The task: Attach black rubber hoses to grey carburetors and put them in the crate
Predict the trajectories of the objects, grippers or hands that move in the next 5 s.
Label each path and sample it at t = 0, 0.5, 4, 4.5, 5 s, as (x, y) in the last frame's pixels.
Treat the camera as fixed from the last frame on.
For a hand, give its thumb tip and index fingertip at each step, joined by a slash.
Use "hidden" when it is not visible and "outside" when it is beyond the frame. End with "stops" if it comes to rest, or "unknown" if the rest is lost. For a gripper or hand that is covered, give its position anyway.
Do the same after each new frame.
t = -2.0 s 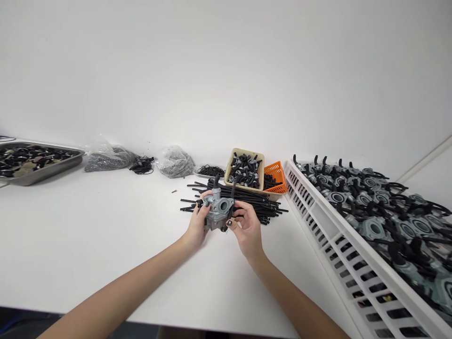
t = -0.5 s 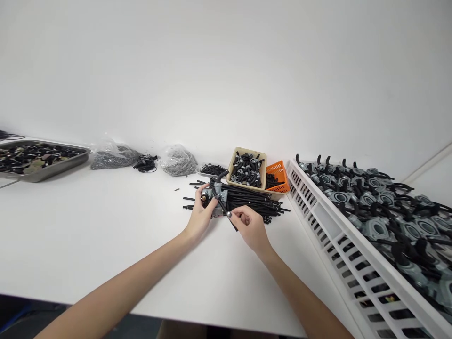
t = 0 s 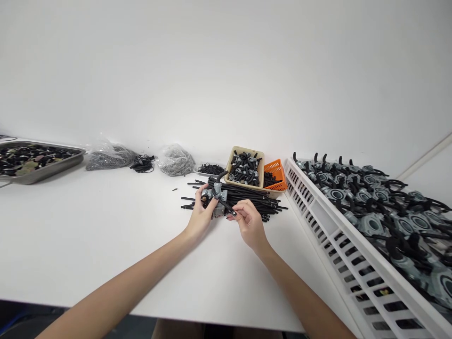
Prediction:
right hand: (233, 211)/(231, 213) (230, 214)/(230, 216) outside unknown

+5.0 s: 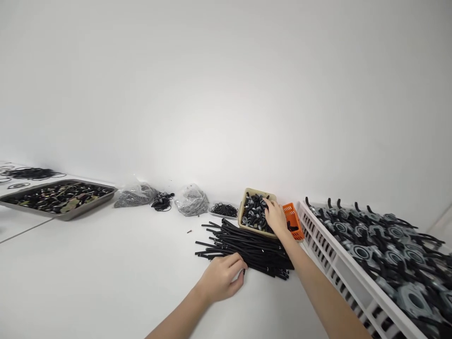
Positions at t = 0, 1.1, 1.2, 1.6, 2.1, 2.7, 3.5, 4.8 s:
metal cap with black elbow: hidden (241, 261) (245, 262) (258, 271) hidden hidden hidden hidden
left hand: (239, 271)/(247, 270) (241, 257)/(238, 252) (245, 261)/(243, 255) (258, 276)/(254, 268) (254, 276)/(253, 272) (256, 275)/(252, 271) (255, 282)/(249, 269) (254, 274)/(248, 276)
right hand: (267, 207)/(264, 200) (243, 267)/(245, 253) (244, 268)/(245, 253) (255, 273)/(253, 265) (255, 271)/(250, 270) (258, 271)/(251, 268) (255, 270)/(255, 267) (251, 271)/(251, 270)

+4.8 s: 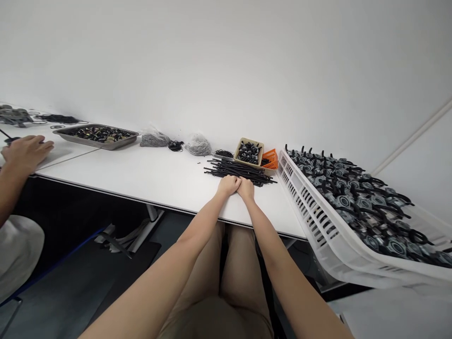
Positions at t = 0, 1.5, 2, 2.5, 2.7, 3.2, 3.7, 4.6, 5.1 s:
grey carburetor: hidden (168, 162) (168, 162) (172, 164) (181, 169) (220, 190) (236, 185) (239, 186) (241, 187)
metal cap with black elbow: hidden hidden (243, 189) (250, 190) (248, 190) (251, 184) (249, 168) (247, 173) (247, 173)
left hand: (239, 181)/(236, 184) (239, 180)/(237, 187) (180, 170)/(178, 169) (163, 168)/(165, 166) (175, 175)/(174, 176) (226, 180)/(218, 182) (241, 173)/(240, 174) (243, 184)/(242, 179) (244, 189)/(243, 173)
right hand: (238, 181)/(238, 183) (238, 180)/(236, 182) (240, 187)/(239, 191) (249, 185)/(247, 190) (247, 186)/(245, 191) (250, 181)/(247, 184) (250, 168)/(251, 167) (250, 170)/(251, 170) (247, 173)/(247, 169)

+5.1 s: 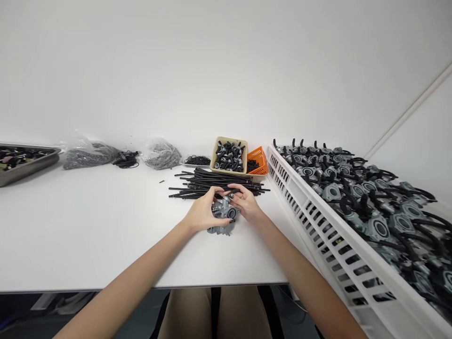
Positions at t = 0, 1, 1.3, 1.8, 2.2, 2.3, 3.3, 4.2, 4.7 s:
left hand: (229, 220)/(224, 193) (227, 217)/(229, 189) (227, 217)/(229, 193) (227, 217)/(229, 192) (226, 217)/(228, 191) (226, 217)/(228, 190) (228, 219)/(228, 187) (228, 218)/(226, 184) (228, 218)/(225, 183)
right hand: (230, 196)/(229, 187) (231, 195)/(227, 192) (231, 196)/(227, 195) (227, 197)/(226, 194) (232, 196)/(231, 197) (231, 198)/(232, 198) (233, 194)/(227, 197) stops

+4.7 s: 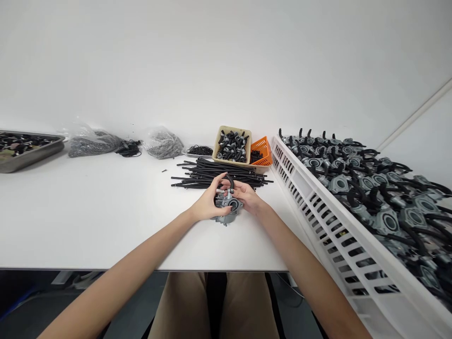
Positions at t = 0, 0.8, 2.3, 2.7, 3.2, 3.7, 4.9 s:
grey carburetor: (227, 206) (226, 207) (225, 206) (222, 202) (218, 195) (175, 170) (199, 176)
metal cap with black elbow: (230, 182) (232, 185) (230, 187) (230, 180) (221, 170) (153, 154) (194, 156)
black rubber hose: hidden hidden hidden hidden hidden (241, 178) (274, 175)
left hand: (230, 207)/(228, 173) (228, 208)/(227, 172) (228, 207)/(228, 172) (216, 182)/(230, 179) (208, 179)/(225, 179) (159, 162)/(171, 162) (199, 169)/(195, 164)
right hand: (230, 191)/(226, 185) (233, 192)/(225, 190) (229, 193)/(223, 188) (228, 188)/(224, 182) (244, 174)/(240, 169) (239, 183)/(237, 179) (270, 168)/(261, 174)

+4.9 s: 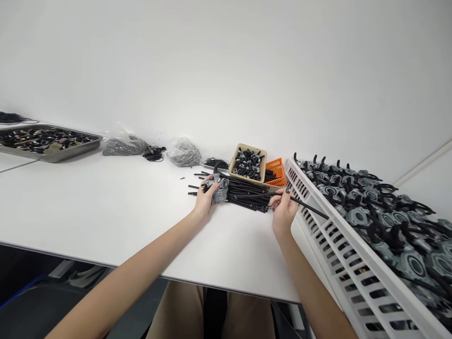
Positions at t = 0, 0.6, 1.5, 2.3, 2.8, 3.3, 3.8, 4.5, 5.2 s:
grey carburetor: (218, 188) (222, 192) (223, 193) (225, 195) (226, 196) (224, 197) (229, 195) (230, 194) (234, 207)
metal cap with black elbow: (216, 169) (219, 173) (221, 173) (224, 175) (227, 176) (224, 177) (226, 173) (227, 172) (241, 184)
black rubber hose: (291, 197) (282, 197) (261, 201) (260, 204) (257, 204) (275, 231) (257, 200) (244, 192) (245, 209)
left hand: (220, 182)/(214, 176) (223, 184)/(217, 178) (224, 186)/(218, 180) (226, 186)/(220, 181) (227, 188)/(222, 185) (228, 190)/(219, 185) (228, 185)/(224, 185) (227, 187)/(224, 183) (224, 190)/(236, 197)
right hand: (289, 190)/(278, 195) (283, 189)/(274, 194) (243, 200)/(243, 204) (239, 205)/(240, 206) (237, 209)/(239, 209) (233, 208)/(236, 212) (238, 204)/(246, 200) (239, 203)/(246, 191) (232, 224)/(243, 185)

